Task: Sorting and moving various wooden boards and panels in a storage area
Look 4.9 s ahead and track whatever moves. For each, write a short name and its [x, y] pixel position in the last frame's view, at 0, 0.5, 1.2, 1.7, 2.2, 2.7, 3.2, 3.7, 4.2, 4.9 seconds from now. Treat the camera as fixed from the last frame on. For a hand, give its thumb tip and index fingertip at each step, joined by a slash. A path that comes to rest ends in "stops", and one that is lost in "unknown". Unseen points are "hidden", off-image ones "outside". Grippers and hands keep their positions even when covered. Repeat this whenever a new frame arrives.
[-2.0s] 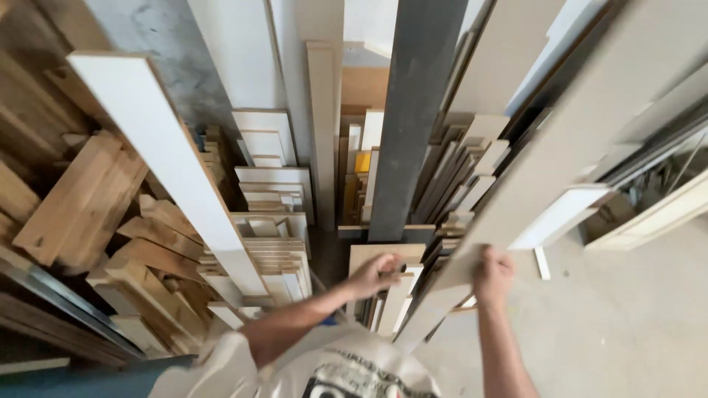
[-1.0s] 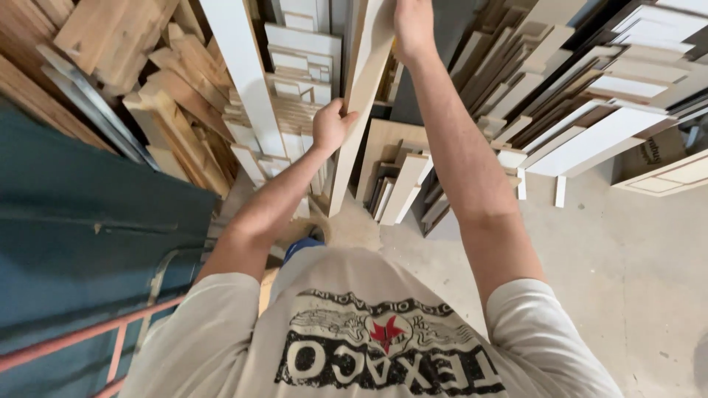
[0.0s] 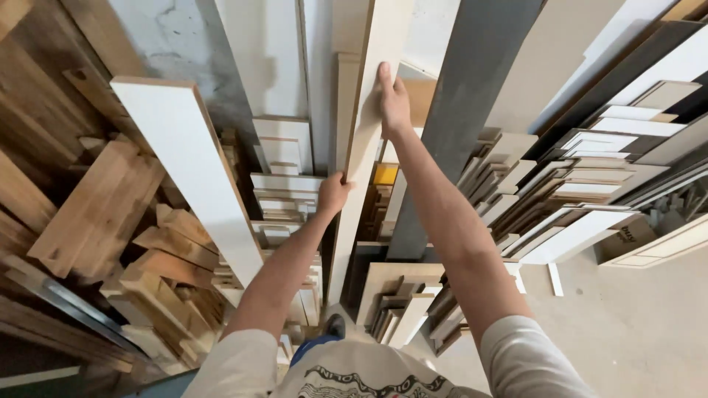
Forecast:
long narrow beige board: [366, 127] [369, 79] [364, 66] [360, 71] [400, 127] hidden hidden hidden hidden hidden
left hand: [354, 186]/[348, 185] [360, 140]/[357, 139] [361, 116]/[354, 118] [349, 160]/[344, 164] [534, 392]/[543, 371] outside outside outside outside outside
right hand: [385, 68]/[384, 76] [387, 14]/[400, 34] outside/[385, 16] [366, 203]/[365, 194] [556, 354]/[519, 339] outside outside outside outside outside

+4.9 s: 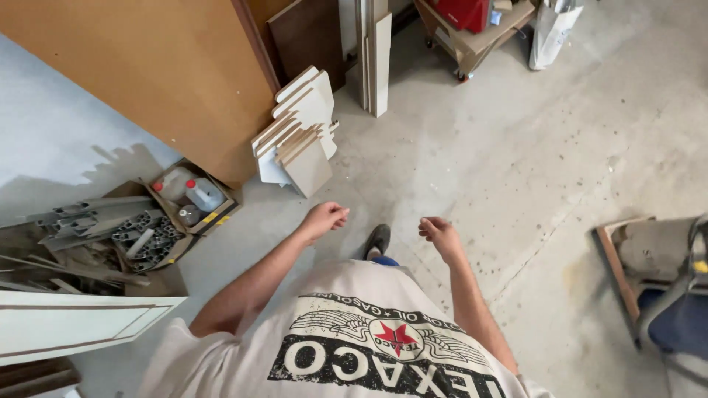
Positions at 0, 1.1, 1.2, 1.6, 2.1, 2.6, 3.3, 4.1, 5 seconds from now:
short white MDF offcut: [381, 91] [379, 99] [378, 104] [389, 118] [369, 126] [367, 156] [362, 198] [359, 282] outside
medium-length beige strip: [383, 42] [383, 42] [383, 42] [383, 42] [383, 42] [377, 52] [384, 54] hidden [229, 356]
left hand: [348, 214]/[346, 218] [384, 40]/[378, 54] [385, 34]/[381, 53] [405, 44]/[401, 56] [397, 58]/[386, 62] [394, 88]/[383, 88] [402, 119]/[398, 124] [404, 267]/[400, 275] outside
right hand: [421, 223]/[422, 225] [393, 46]/[387, 34] [392, 38]/[384, 28] [399, 51]/[399, 55] [395, 28]/[391, 36] [366, 23]/[368, 21] [388, 15]/[382, 20] [374, 98]/[368, 99] [211, 331]/[204, 327]

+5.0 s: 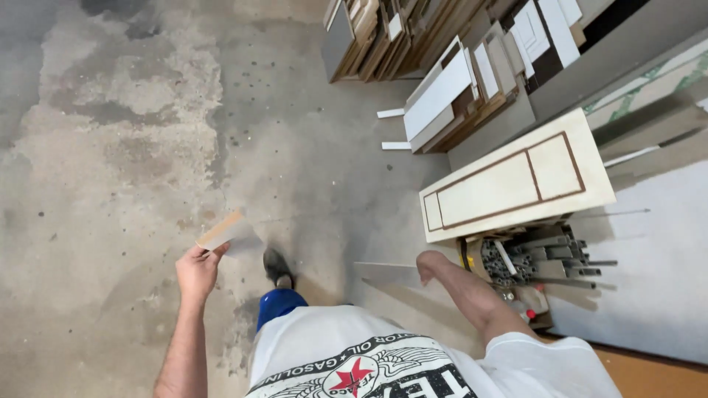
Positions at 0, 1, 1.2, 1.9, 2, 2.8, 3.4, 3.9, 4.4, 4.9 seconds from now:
short white MDF offcut: [225, 232] outside outside outside outside outside outside outside outside outside
medium-length beige strip: [389, 276] [329, 4] outside outside outside outside outside outside stops
left hand: [227, 245]/[220, 239] outside outside outside outside outside outside outside outside outside
right hand: [424, 283]/[428, 277] [352, 3]/[360, 1] outside outside outside outside outside outside outside outside

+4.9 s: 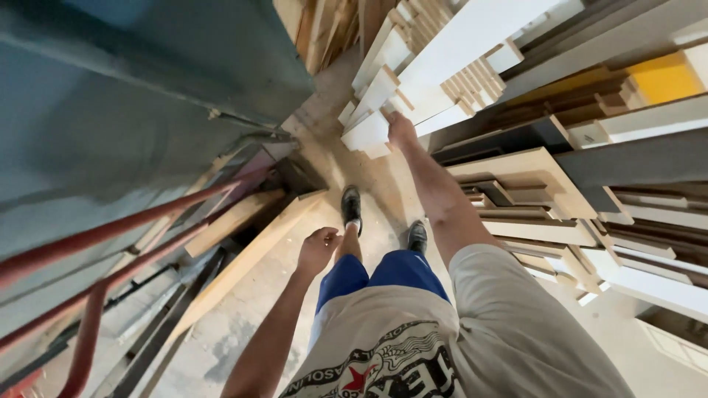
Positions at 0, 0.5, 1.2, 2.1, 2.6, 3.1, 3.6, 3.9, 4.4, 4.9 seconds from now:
short white MDF offcut: [367, 133] [395, 172] hidden hidden hidden hidden hidden hidden hidden hidden
left hand: [340, 236]/[336, 230] [384, 244]/[376, 233] outside outside outside outside outside outside outside outside
right hand: [390, 123]/[391, 116] [424, 261]/[420, 256] outside outside outside outside outside outside outside outside

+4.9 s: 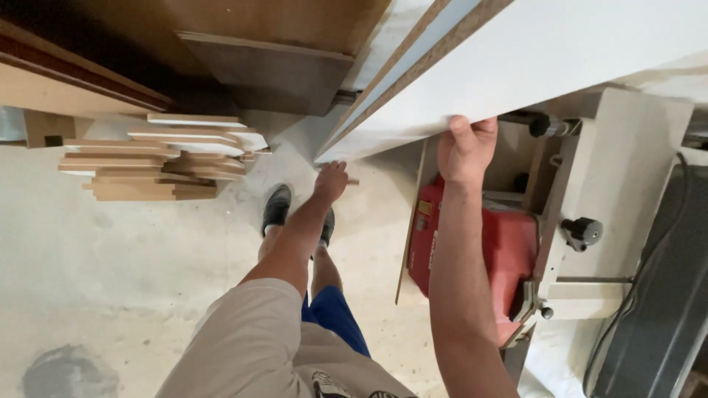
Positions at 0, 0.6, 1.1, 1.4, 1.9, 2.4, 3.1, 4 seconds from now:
short white chipboard offcut: [347, 180] [281, 228] [146, 350] outside outside outside outside outside
long wide white board: [498, 72] [509, 88] [188, 28] outside outside outside hidden hidden
left hand: [347, 179]/[343, 175] [263, 268]/[263, 264] outside outside outside outside outside unknown
right hand: [455, 107]/[471, 95] [457, 165]/[483, 145] [9, 375]/[23, 343] outside outside unknown

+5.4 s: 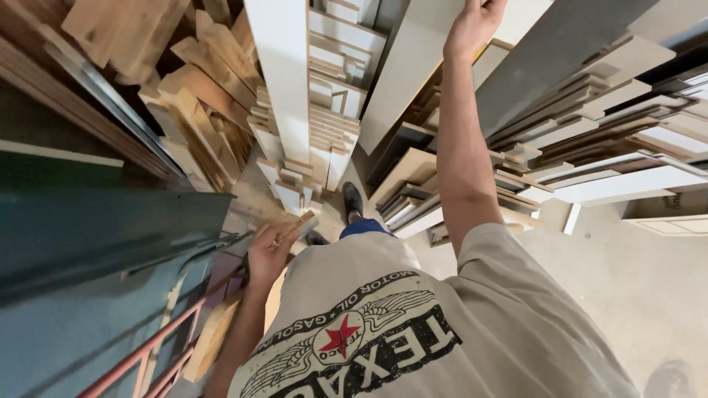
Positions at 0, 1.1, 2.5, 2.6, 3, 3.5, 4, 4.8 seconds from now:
short white chipboard offcut: [299, 226] [337, 139] [271, 208] [271, 206] [262, 198] [287, 215] hidden hidden
long wide white board: [418, 61] [432, 16] [403, 60] [403, 60] [403, 60] [403, 60] [403, 60] hidden
left hand: [294, 234]/[292, 227] [314, 187]/[310, 178] [290, 284]/[285, 283] [294, 290]/[289, 290] [295, 296]/[291, 295] [308, 264]/[303, 265] [539, 359]/[551, 341] outside
right hand: outside outside [297, 212]/[302, 208] [295, 211]/[299, 206] [289, 200]/[289, 195] [359, 247]/[359, 249] [565, 342]/[536, 319] outside

